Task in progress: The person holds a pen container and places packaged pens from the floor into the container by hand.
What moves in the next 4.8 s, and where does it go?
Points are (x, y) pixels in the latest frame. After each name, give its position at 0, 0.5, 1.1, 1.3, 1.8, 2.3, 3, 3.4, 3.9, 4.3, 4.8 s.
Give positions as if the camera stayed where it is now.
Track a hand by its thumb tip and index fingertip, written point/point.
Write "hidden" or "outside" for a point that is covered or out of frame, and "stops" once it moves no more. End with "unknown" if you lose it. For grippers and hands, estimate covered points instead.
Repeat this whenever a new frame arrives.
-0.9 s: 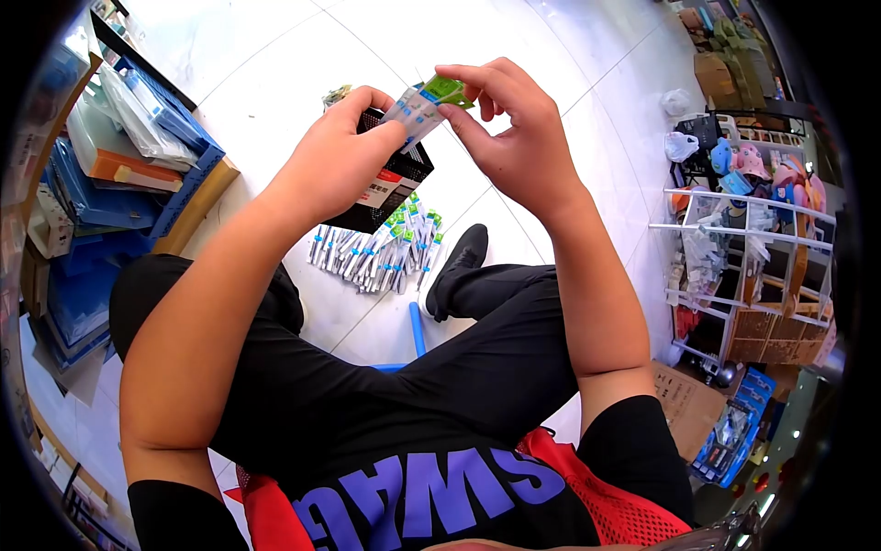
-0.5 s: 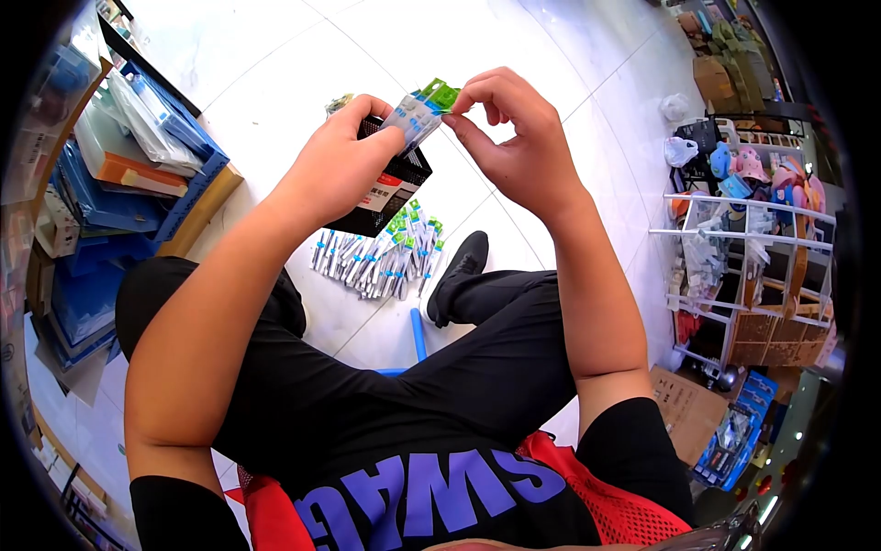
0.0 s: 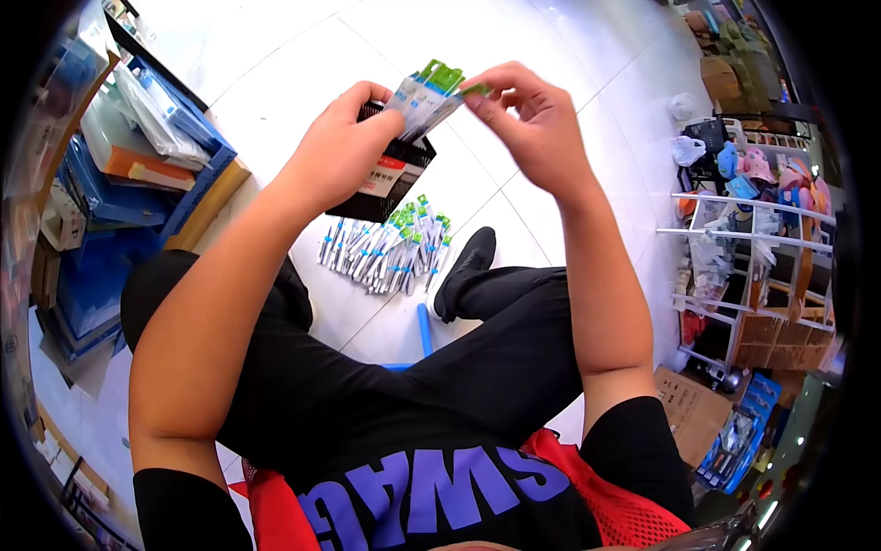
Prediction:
black mesh pen holder: (384, 168) (353, 128) (359, 128) (361, 128) (365, 133) (361, 140) (369, 148) (379, 163) stops
pair of packaged pens with green tabs: (438, 117) (503, 82) (394, 207) (396, 239) (395, 245) (398, 244) hidden hidden hidden hidden hidden
bunch of packaged pens with green tabs: (420, 110) (370, 55) (374, 58) (377, 56) (383, 62) (388, 73) (394, 89) (412, 109) (426, 105) (429, 105) (442, 96)
left hand: (396, 117)/(397, 108) (350, 65)/(350, 63) (344, 73)/(349, 65) (349, 73)/(351, 66) (354, 77)/(353, 69) (351, 59)/(357, 61) (383, 93)/(371, 87) (387, 118)/(393, 105) stops
right hand: (466, 103)/(462, 89) (578, 60)/(567, 41) (406, 172)/(403, 170) (404, 204)/(402, 202) (402, 216)/(401, 213) (410, 213)/(407, 206) (462, 59)/(455, 50) (434, 91)/(444, 68) (460, 83)/(466, 60) (465, 85)/(461, 66) (483, 61)/(478, 52)

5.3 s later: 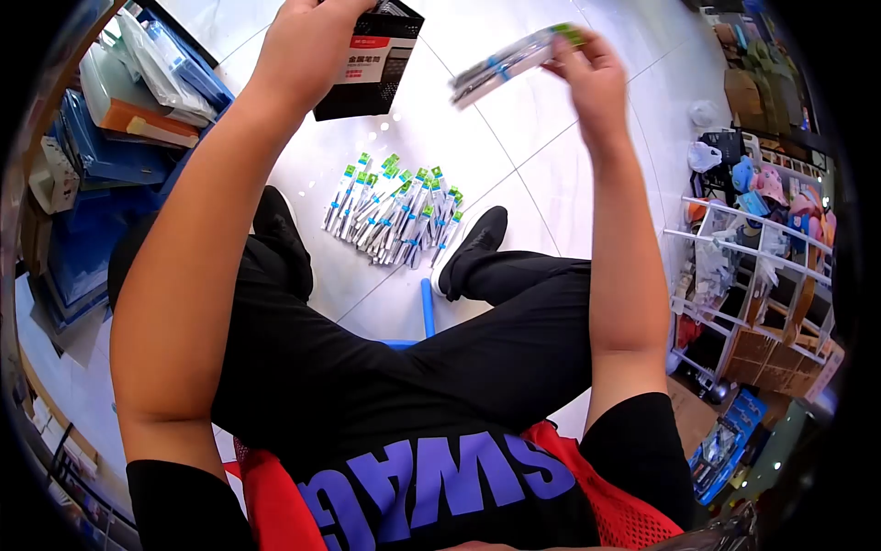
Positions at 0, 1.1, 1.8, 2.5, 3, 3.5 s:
black mesh pen holder: (369, 62) (398, 94) (385, 99) (388, 110) (375, 98) (389, 109)
bunch of packaged pens with green tabs: (512, 63) (402, 213) hidden hidden hidden hidden
small bunch of packaged pens with green tabs: hidden hidden (400, 36) (406, 44) (454, 90) (390, 197)
left hand: outside (405, 18)/(403, 23) (402, 42)/(394, 44) (401, 61)/(403, 54) (382, 48)/(374, 37) (403, 61)/(393, 50)
right hand: (556, 36)/(553, 29) (404, 179)/(418, 167) (428, 29)/(412, 23) (421, 28)/(412, 23) (475, 68)/(475, 70) (393, 172)/(397, 172)

